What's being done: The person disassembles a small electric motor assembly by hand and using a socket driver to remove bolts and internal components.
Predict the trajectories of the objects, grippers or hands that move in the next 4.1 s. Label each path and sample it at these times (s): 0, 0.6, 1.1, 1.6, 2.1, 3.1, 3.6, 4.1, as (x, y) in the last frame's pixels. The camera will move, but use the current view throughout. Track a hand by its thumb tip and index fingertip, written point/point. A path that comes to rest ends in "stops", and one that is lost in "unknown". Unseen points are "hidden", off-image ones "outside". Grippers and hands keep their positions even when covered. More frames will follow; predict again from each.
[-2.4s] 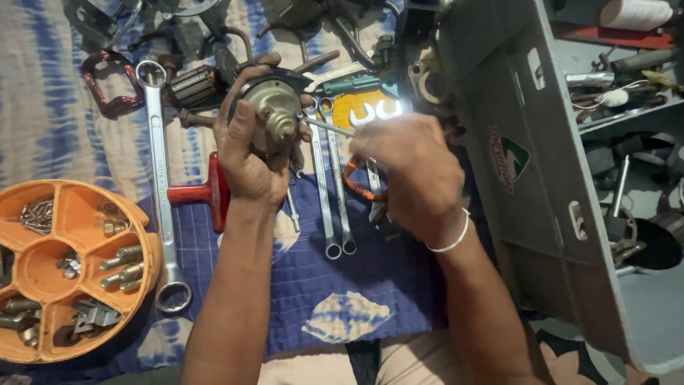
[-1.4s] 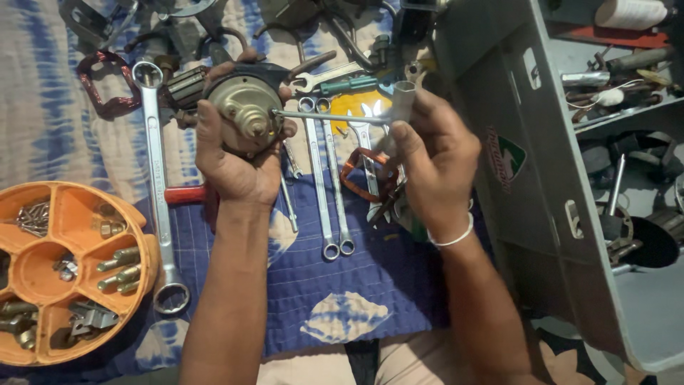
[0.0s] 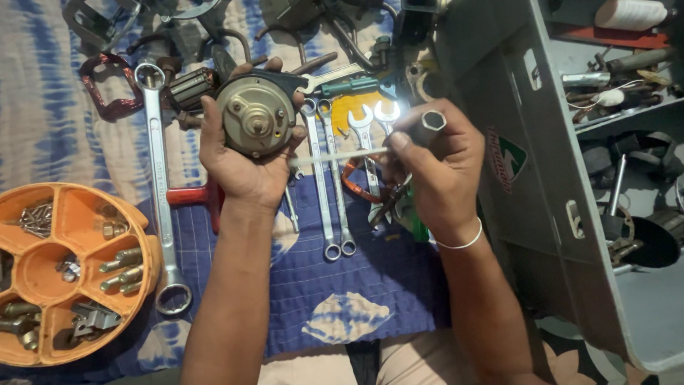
round metal motor assembly: (256, 114) (263, 113) (266, 109) (271, 109) (258, 107) (270, 111) (258, 104) (250, 106)
T-shaped socket driver: (376, 151) (369, 140) (365, 138) (363, 145) (361, 145) (365, 146) (360, 138) (365, 119)
left hand: (202, 98)/(248, 68) (208, 103)/(255, 73) (218, 106)/(258, 71) (243, 110)/(268, 68) (219, 100)/(253, 66) (246, 112)/(267, 78) (226, 103)/(255, 68) (214, 100)/(242, 54)
right hand: (394, 139)/(396, 134) (387, 136)/(391, 132) (380, 135)/(385, 130) (395, 189)/(376, 129) (355, 195)/(336, 148) (401, 134)/(428, 96) (393, 131)/(421, 69) (395, 112)/(406, 83)

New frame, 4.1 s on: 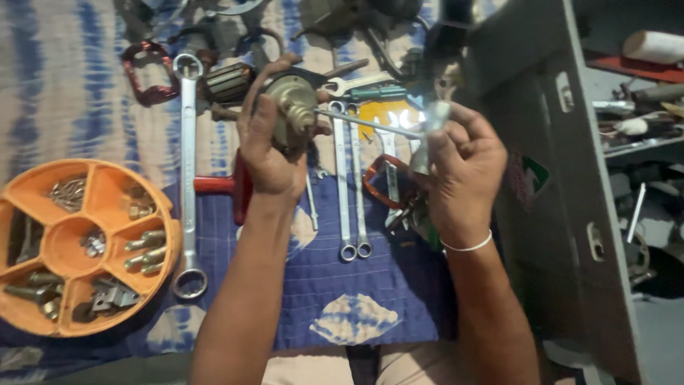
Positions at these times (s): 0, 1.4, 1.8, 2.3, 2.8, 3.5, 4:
T-shaped socket driver: (395, 130) (384, 144) (391, 136) (405, 123) (387, 142) (393, 149) (392, 148)
left hand: (261, 99)/(288, 59) (257, 101)/(282, 64) (276, 105)/(295, 70) (280, 104)/(298, 71) (274, 104)/(293, 69) (282, 105)/(300, 73) (287, 107)/(307, 75)
right hand: (427, 126)/(438, 99) (397, 182)/(495, 86) (414, 135)/(382, 130) (462, 130)/(447, 74) (418, 168)/(476, 99) (417, 144)/(433, 89) (408, 140)/(458, 110)

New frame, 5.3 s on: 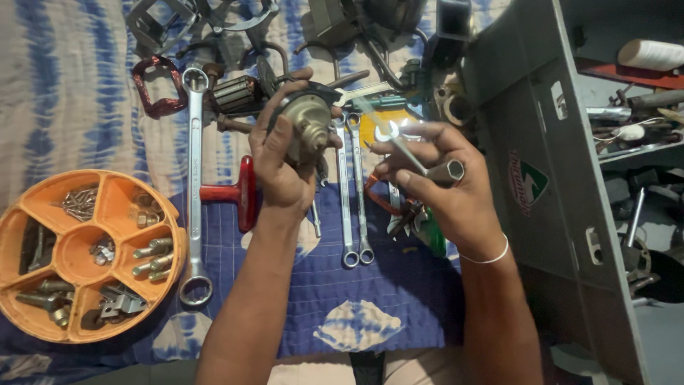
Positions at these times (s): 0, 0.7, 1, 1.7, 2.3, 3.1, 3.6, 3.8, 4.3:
round metal motor assembly: (303, 124) (304, 125) (305, 125) (306, 124) (300, 124) (318, 133) (348, 148) (350, 149) (319, 133)
T-shaped socket driver: (411, 159) (391, 158) (389, 158) (393, 166) (397, 163) (487, 157) (394, 163) (394, 164) (409, 187)
left hand: (284, 117)/(309, 86) (284, 119)/(307, 86) (286, 118)/(310, 86) (287, 119)/(309, 86) (282, 120)/(302, 84) (295, 129)/(321, 99) (334, 170)/(358, 123) (340, 170)/(365, 123) (281, 139)/(327, 97)
right hand: (399, 173)/(408, 124) (399, 161)/(399, 152) (395, 162)/(394, 159) (440, 167)/(397, 144) (424, 185)/(411, 141) (454, 156)/(469, 128) (377, 160)/(379, 173) (379, 163)/(376, 165) (399, 152)/(392, 148)

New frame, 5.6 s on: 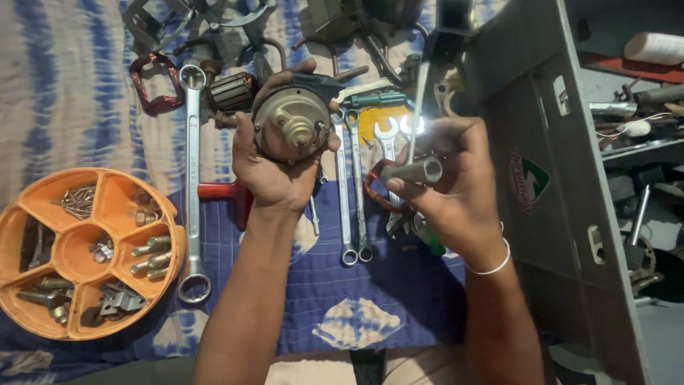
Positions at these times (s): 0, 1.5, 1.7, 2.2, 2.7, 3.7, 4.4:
round metal motor assembly: (293, 123) (302, 123) (301, 123) (312, 127) (333, 143) (351, 151) (349, 147)
T-shaped socket driver: (411, 152) (408, 150) (408, 150) (440, 148) (413, 242) (393, 229) (392, 231)
small screw: (320, 125) (330, 126) (328, 126) (341, 132) (352, 142) (376, 163) (375, 161)
left hand: (229, 115)/(291, 83) (257, 121)/(303, 87) (258, 121)/(303, 87) (263, 121)/(310, 92) (293, 138)/(344, 99) (324, 154)/(370, 127) (311, 145)/(367, 121)
right hand: (395, 178)/(429, 133) (422, 146)/(426, 135) (421, 150)/(424, 136) (449, 159)/(458, 138) (392, 178)/(395, 179) (376, 167)/(380, 159) (372, 166)/(382, 152)

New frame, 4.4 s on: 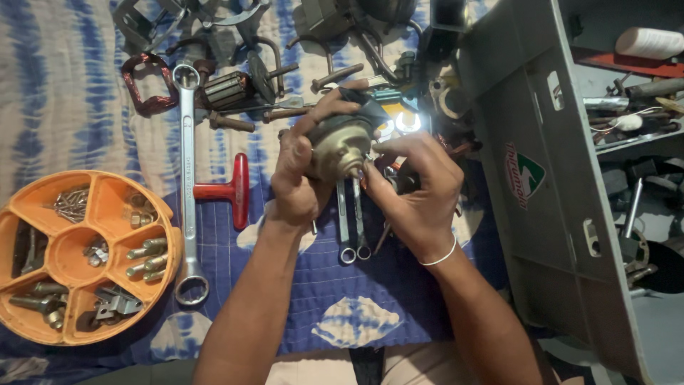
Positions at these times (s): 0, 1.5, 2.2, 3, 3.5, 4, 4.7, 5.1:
round metal motor assembly: (341, 145) (336, 143) (339, 143) (340, 145) (323, 135) (306, 124) (299, 125) (300, 124)
T-shaped socket driver: (387, 229) (386, 232) (387, 233) (385, 234) (386, 229) (430, 207) (424, 205) (421, 203)
small screw: (368, 158) (364, 155) (367, 154) (368, 156) (368, 154) (423, 122) (415, 125) (409, 127)
left hand: (302, 144)/(359, 118) (293, 134)/(350, 110) (297, 138)/(354, 113) (301, 136)/(354, 112) (272, 118)/(333, 100) (243, 112)/(306, 84) (235, 111)/(297, 83) (236, 109)/(299, 81)
right hand: (365, 164)/(375, 149) (368, 162)/(373, 154) (368, 161)/(377, 150) (366, 160)/(374, 155) (374, 162)/(377, 153) (425, 130)/(418, 138) (422, 131)/(411, 132) (414, 133)/(407, 131)

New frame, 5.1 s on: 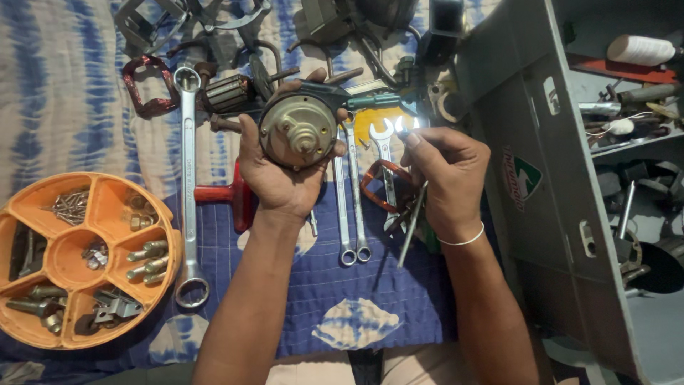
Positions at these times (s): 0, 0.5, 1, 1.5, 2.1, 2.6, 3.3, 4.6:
T-shaped socket driver: (418, 207) (415, 215) (399, 213) (482, 120) (449, 144) (421, 156) (400, 165) (387, 165)
small screw: (405, 133) (388, 132) hidden hidden hidden hidden hidden hidden
left hand: (235, 115)/(297, 87) (237, 118)/(295, 83) (239, 116)/(300, 86) (243, 126)/(278, 71) (207, 122)/(288, 82) (230, 120)/(295, 89) (240, 120)/(297, 92) (252, 117)/(307, 91)
right hand: (411, 139)/(403, 137) (387, 133)/(392, 130) (367, 134)/(379, 127) (500, 72)/(458, 90) (489, 151)/(469, 120) (441, 151)/(443, 160) (410, 158)/(408, 151) (394, 168)/(389, 146)

